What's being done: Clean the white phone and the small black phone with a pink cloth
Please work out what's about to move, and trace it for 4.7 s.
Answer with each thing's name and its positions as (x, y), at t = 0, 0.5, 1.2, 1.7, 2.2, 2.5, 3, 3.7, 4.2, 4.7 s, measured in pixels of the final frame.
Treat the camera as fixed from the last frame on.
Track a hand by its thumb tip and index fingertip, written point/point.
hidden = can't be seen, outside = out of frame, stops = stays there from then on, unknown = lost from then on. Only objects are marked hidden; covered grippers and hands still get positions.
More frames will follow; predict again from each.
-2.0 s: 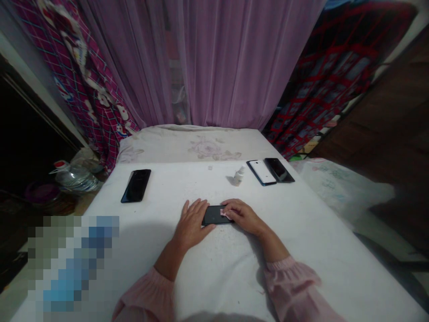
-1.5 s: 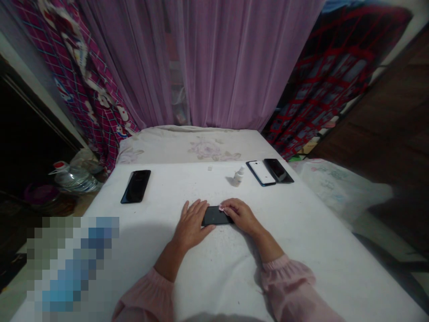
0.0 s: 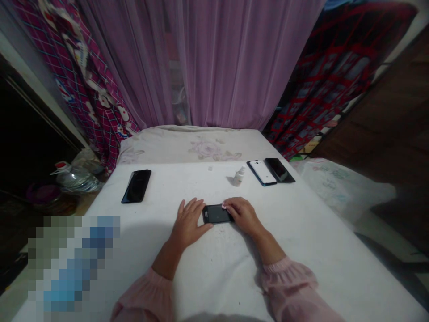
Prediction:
small pink cloth: (225, 207) (220, 207) (221, 214) (219, 208) (219, 211) (218, 212) (216, 207) (212, 211) (211, 211) (207, 213)
right hand: (226, 206)/(222, 208) (222, 206)/(219, 209) (224, 213)/(221, 216) (221, 206)/(218, 209) (222, 210)/(219, 213) (221, 211)/(218, 214) (219, 206)/(215, 208) (215, 211)/(211, 213) (214, 210)/(210, 212) (211, 213)/(206, 214)

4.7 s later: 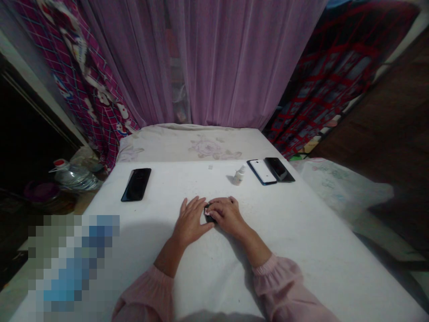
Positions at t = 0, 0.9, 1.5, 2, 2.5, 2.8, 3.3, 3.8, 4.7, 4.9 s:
small black phone: (212, 214) (211, 214) (213, 212) (218, 213) (219, 213) (219, 214) (218, 214) (216, 217) (212, 205) (211, 200)
small pink cloth: (208, 211) (205, 211) (208, 217) (219, 220) (224, 217) (223, 205) (222, 206) (219, 209) (214, 199) (214, 194)
left hand: (211, 222)/(209, 205) (210, 223)/(209, 204) (211, 223)/(209, 205) (212, 224)/(209, 206) (211, 223)/(209, 205) (211, 223)/(209, 205) (214, 226)/(211, 205) (215, 229)/(212, 206) (211, 214)/(208, 196) (209, 206)/(208, 190)
right hand: (211, 211)/(206, 213) (209, 211)/(204, 213) (212, 217)/(207, 220) (221, 220)/(217, 222) (227, 217)/(223, 217) (226, 205)/(221, 206) (226, 205)/(221, 207) (223, 208)/(218, 210) (218, 200)/(211, 200) (216, 193)/(211, 194)

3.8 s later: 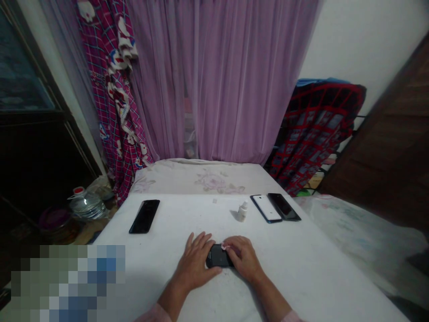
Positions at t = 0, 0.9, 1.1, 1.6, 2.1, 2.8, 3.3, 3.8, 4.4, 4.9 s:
small black phone: (221, 256) (216, 242) (216, 236) stops
small pink cloth: (224, 247) (219, 235) (219, 230) (219, 225) (218, 231) (221, 234) (222, 230) (224, 233) (225, 235) (222, 229)
left hand: (219, 271)/(217, 243) (215, 252)/(213, 232) (214, 243)/(213, 225) (215, 240)/(213, 224) (213, 244)/(211, 226) stops
right hand: (228, 246)/(223, 248) (222, 237)/(216, 236) (221, 229)/(215, 229) (220, 225)/(216, 224) (220, 230)/(216, 230) (222, 232)/(219, 234) (223, 229)/(220, 230) (224, 230)/(221, 231) (224, 233)/(222, 236) (223, 228)/(220, 230)

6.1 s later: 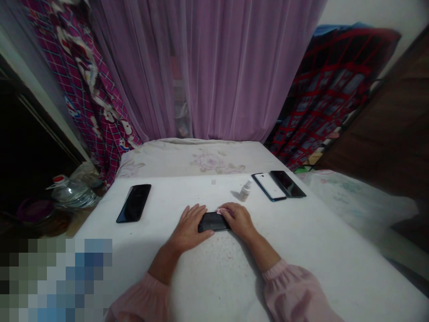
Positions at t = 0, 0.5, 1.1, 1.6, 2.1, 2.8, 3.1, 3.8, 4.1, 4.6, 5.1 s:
small black phone: (216, 222) (214, 222) (214, 223) (211, 223) (210, 223) (205, 222) (206, 225) (210, 225) stops
small pink cloth: (221, 212) (219, 218) (216, 213) (210, 223) (207, 214) (202, 229) (200, 218) (205, 218) (205, 217) (206, 220) (210, 229)
right hand: (221, 209)/(218, 212) (220, 215)/(217, 218) (217, 210)/(214, 212) (211, 220)/(208, 222) (208, 212)/(206, 213) (201, 227)/(200, 230) (202, 216)/(201, 217) (206, 217)/(203, 218) (206, 216)/(203, 215) (206, 218)/(203, 219) (209, 228)/(208, 230)

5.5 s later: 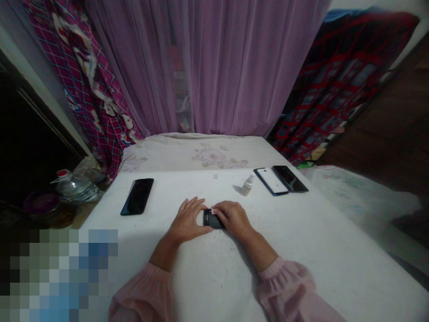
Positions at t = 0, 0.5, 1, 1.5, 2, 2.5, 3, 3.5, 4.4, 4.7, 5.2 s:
small black phone: (216, 218) (218, 219) (218, 218) (219, 218) (220, 217) (220, 218) (220, 217) (230, 229) (231, 227) (231, 225) (228, 221)
small pink cloth: (214, 212) (218, 217) (224, 222) (224, 208) (229, 215) (235, 205) (232, 210) (227, 212) (223, 214) (222, 210) (220, 216)
left hand: (209, 231)/(208, 211) (210, 230)/(209, 208) (210, 230)/(209, 211) (209, 230)/(208, 211) (207, 229)/(207, 211) (209, 233)/(206, 215) (217, 241)/(211, 215) (229, 258)/(223, 207) (238, 243)/(220, 208) (224, 238)/(224, 223) (232, 251)/(232, 230)
right hand: (215, 210)/(212, 211) (220, 214)/(216, 216) (228, 220)/(221, 218) (228, 208)/(221, 207) (232, 213)/(226, 212) (240, 203)/(235, 202) (237, 212)/(233, 211) (233, 214)/(227, 212) (229, 215)/(225, 215) (226, 209)/(223, 209) (225, 214)/(220, 214)

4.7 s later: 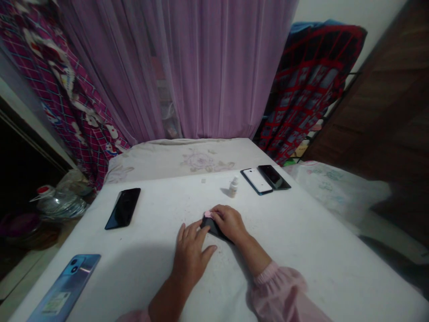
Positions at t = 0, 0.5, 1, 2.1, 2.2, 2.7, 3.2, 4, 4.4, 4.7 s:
small pink cloth: (208, 215) (206, 221) (211, 222) (214, 216) (212, 216) (216, 216) (217, 220) (224, 217) (228, 227) (225, 221)
left hand: (211, 243)/(210, 227) (219, 255)/(218, 234) (217, 255)/(217, 236) (220, 257)/(220, 237) stops
right hand: (213, 213)/(210, 214) (211, 219)/(207, 219) (216, 221)/(212, 222) (217, 215)/(214, 216) (216, 214)/(213, 216) (219, 215)/(215, 216) (221, 217)/(216, 217) (227, 215)/(223, 215) (230, 224)/(227, 227) (228, 218)/(224, 219)

